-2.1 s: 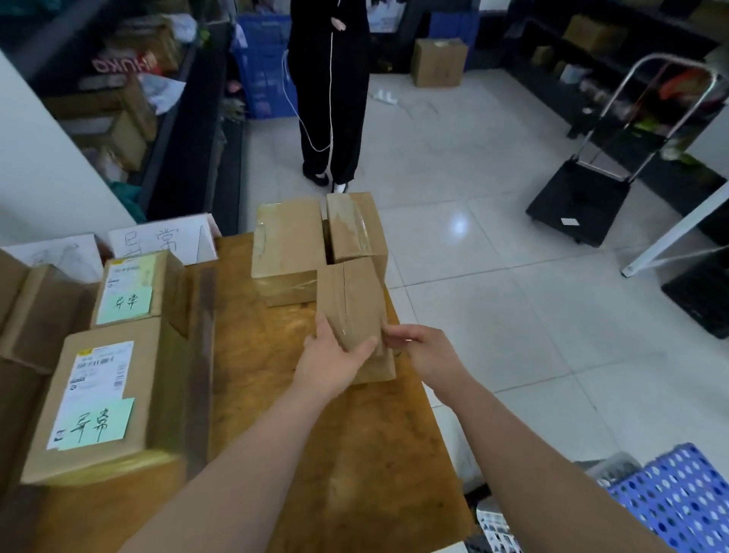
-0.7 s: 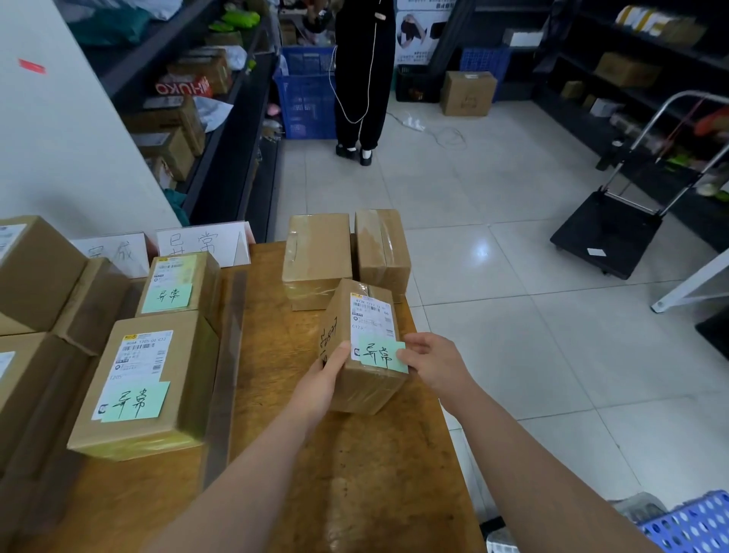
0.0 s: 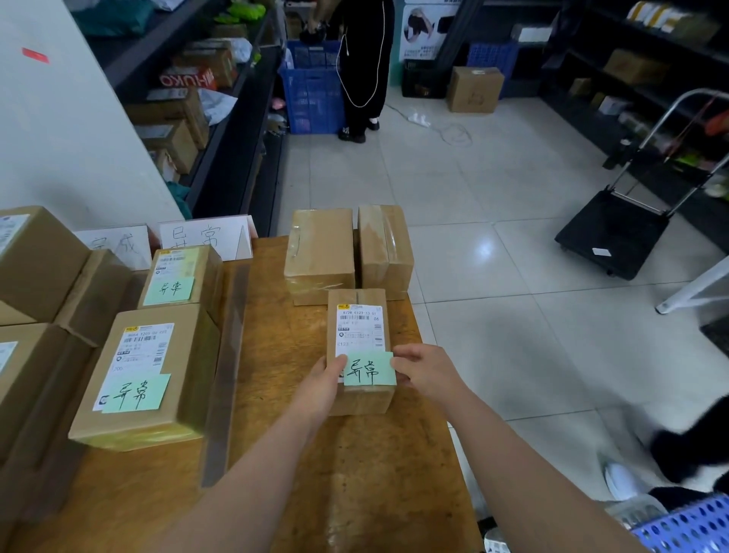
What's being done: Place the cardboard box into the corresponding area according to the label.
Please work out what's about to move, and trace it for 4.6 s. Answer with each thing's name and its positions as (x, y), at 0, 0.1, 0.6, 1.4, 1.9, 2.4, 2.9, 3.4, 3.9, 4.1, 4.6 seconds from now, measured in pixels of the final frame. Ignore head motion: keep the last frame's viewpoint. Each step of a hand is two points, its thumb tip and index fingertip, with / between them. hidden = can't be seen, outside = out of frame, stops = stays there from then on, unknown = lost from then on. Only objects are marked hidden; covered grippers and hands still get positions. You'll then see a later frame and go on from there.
narrow cardboard box with green note: (360, 349) (361, 349) (358, 350) (269, 312) (108, 428) (108, 510) (130, 514) (122, 516) (117, 467) stops
left hand: (345, 352)/(345, 357) (343, 358)/(342, 355) (339, 364)/(336, 352) (202, 332)/(221, 320) outside outside outside outside (106, 439)/(110, 407) (208, 386)/(208, 348) (387, 261)/(365, 255)
right hand: (390, 358)/(391, 349) (390, 359)/(392, 351) (388, 354)/(380, 355) (289, 324)/(271, 329) (65, 453)/(75, 466) (88, 523)/(97, 531) outside (115, 532)/(154, 498) (252, 424)/(279, 381) (329, 386)/(349, 354) (450, 282)/(452, 267)

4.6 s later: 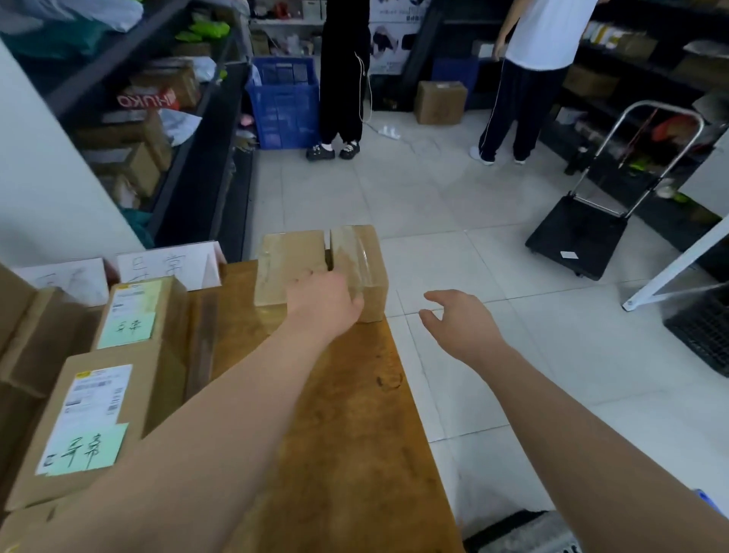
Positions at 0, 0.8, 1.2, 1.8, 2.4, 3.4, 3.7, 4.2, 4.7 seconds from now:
small cardboard box marked 2613: (361, 267) (383, 274) (380, 283) (371, 322) (284, 348) (89, 300) (104, 271) (123, 283) (122, 283)
left hand: (360, 289)/(338, 283) (388, 268)/(357, 252) (353, 292)/(361, 278) (362, 326)/(350, 323) (235, 377)/(258, 369) (7, 317)/(39, 298) (44, 281)/(62, 267) (74, 290)/(89, 280) (62, 284)/(62, 278)
right hand: (426, 307)/(427, 290) (439, 294)/(438, 296) (431, 289)/(423, 314) (398, 318)/(402, 310) (296, 363)/(323, 330) (63, 309)/(106, 282) (80, 275)/(107, 256) (103, 285)/(123, 271) (104, 278)/(145, 265)

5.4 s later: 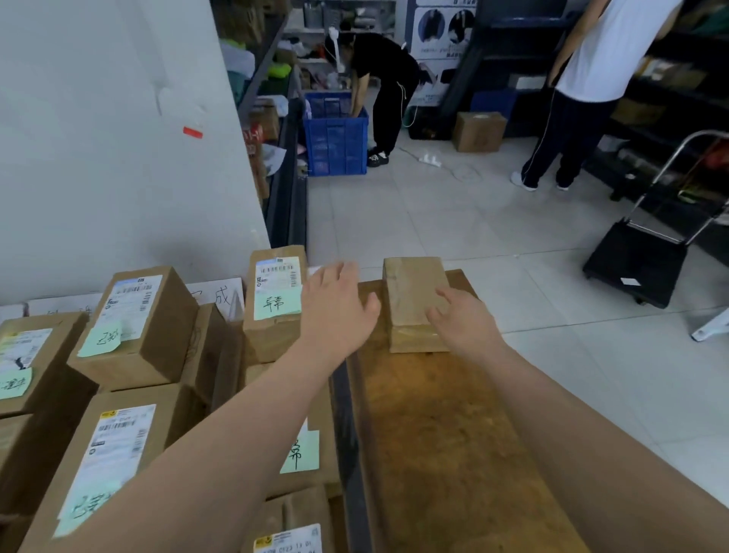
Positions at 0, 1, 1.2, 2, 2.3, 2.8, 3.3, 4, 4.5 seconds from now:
wide cardboard box with yellowish tape: (417, 301) (447, 299) (458, 319) (473, 333) (475, 317) (320, 371) (86, 481) (54, 476) (76, 459)
left hand: (373, 289)/(355, 266) (469, 298)/(418, 292) (450, 316)/(451, 326) (460, 339)/(439, 341) (462, 330)/(430, 322) (227, 427)/(262, 379) outside/(7, 545) outside outside/(19, 463)
right hand: (429, 305)/(437, 285) (511, 318)/(509, 312) (509, 326)/(500, 323) (512, 333)/(505, 332) (522, 323)/(520, 317) (380, 389)/(393, 372) (117, 489)/(168, 454) (69, 495)/(121, 464) (88, 478)/(136, 451)

